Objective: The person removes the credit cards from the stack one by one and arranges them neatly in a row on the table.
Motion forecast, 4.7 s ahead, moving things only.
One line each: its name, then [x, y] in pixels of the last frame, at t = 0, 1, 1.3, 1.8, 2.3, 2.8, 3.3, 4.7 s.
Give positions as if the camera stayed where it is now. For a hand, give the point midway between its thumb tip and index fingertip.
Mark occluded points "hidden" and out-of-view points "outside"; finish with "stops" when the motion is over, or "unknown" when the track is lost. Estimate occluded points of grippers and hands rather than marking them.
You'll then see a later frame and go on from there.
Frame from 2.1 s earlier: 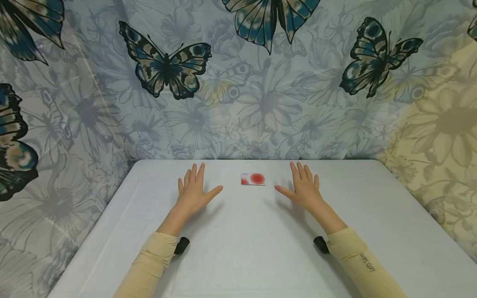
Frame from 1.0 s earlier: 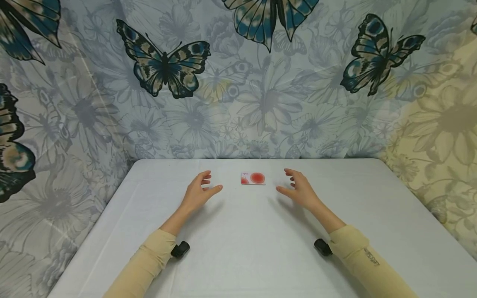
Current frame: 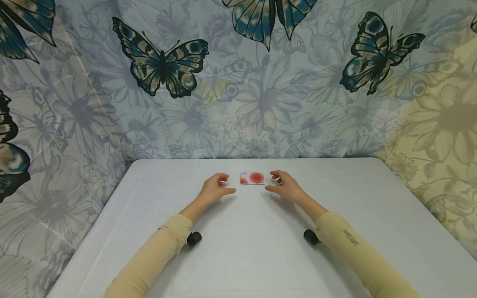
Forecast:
white card with red circle: [252, 178] [252, 178] [253, 178] [252, 178] [252, 177] [251, 177] [249, 179] [212, 203]
left hand: [238, 183] [248, 179] [249, 180] [250, 179] [250, 179] [249, 176] [246, 180] [209, 203]
right hand: [275, 180] [270, 180] [269, 180] [269, 180] [269, 179] [268, 178] [266, 181] [231, 203]

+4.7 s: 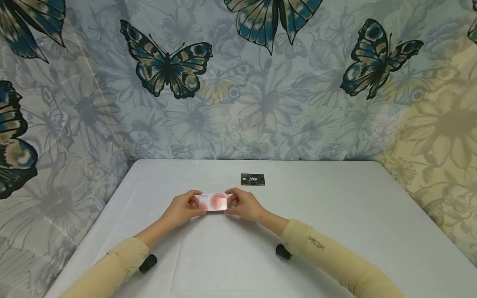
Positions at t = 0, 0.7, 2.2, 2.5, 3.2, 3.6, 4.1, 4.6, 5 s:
white card with red circle: [213, 202] [191, 209] [174, 212] stops
left hand: [210, 203] [187, 210] [168, 212] [169, 212] [175, 211] [188, 214] [203, 220] [220, 222] [231, 219]
right hand: [232, 203] [209, 210] [192, 213] [192, 214] [200, 212] [206, 216] [223, 217] [241, 217] [250, 217]

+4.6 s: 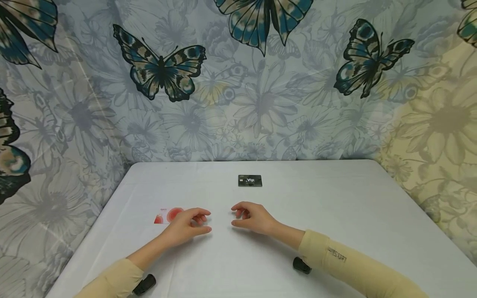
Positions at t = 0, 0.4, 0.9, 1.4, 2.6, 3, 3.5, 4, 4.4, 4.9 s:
left hand: [217, 223] [227, 221] [236, 218] [242, 212] [245, 190] [245, 187] [246, 182] stops
right hand: [238, 218] [246, 218] [255, 216] [262, 210] [268, 188] [268, 184] [266, 182] stops

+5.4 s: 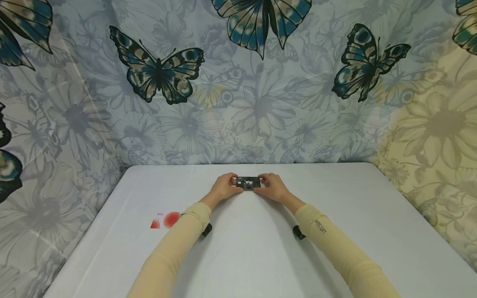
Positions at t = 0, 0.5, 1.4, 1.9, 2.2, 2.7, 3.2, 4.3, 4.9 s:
black VIP card: [248, 182] [248, 182] [245, 187] [240, 196] [236, 201] [227, 212] [217, 218] [198, 220] [196, 219]
left hand: [247, 183] [246, 182] [243, 188] [237, 198] [233, 204] [224, 215] [213, 221] [194, 222] [191, 220]
right hand: [263, 183] [264, 182] [262, 189] [258, 198] [254, 204] [245, 214] [235, 218] [217, 222] [215, 220]

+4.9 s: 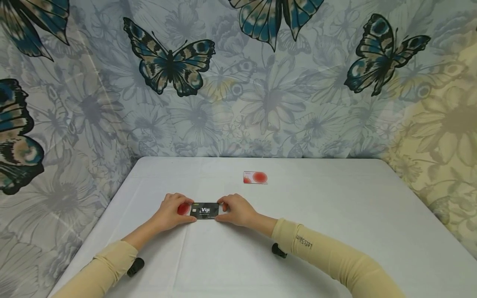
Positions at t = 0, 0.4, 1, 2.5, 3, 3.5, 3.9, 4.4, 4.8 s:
left hand: [200, 211] [200, 211] [200, 212] [235, 220] [246, 221] [254, 216] [256, 205] [256, 192] [254, 184]
right hand: [223, 212] [222, 213] [222, 213] [253, 216] [262, 218] [269, 214] [272, 205] [270, 195] [272, 186]

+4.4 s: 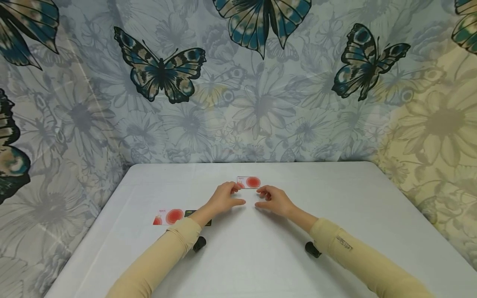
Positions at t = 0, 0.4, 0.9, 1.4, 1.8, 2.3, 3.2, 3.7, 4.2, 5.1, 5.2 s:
white card with red circle: [249, 182] [249, 182] [249, 182] [249, 182] [249, 182] [249, 182] [249, 181] [248, 185] [244, 191] [238, 206] [237, 207]
left hand: [249, 197] [247, 189] [247, 184] [247, 184] [247, 183] [247, 183] [247, 182] [246, 185] [242, 191] [235, 207] [235, 209]
right hand: [263, 199] [265, 190] [265, 186] [265, 184] [264, 184] [264, 183] [265, 183] [264, 186] [260, 193] [255, 207] [254, 208]

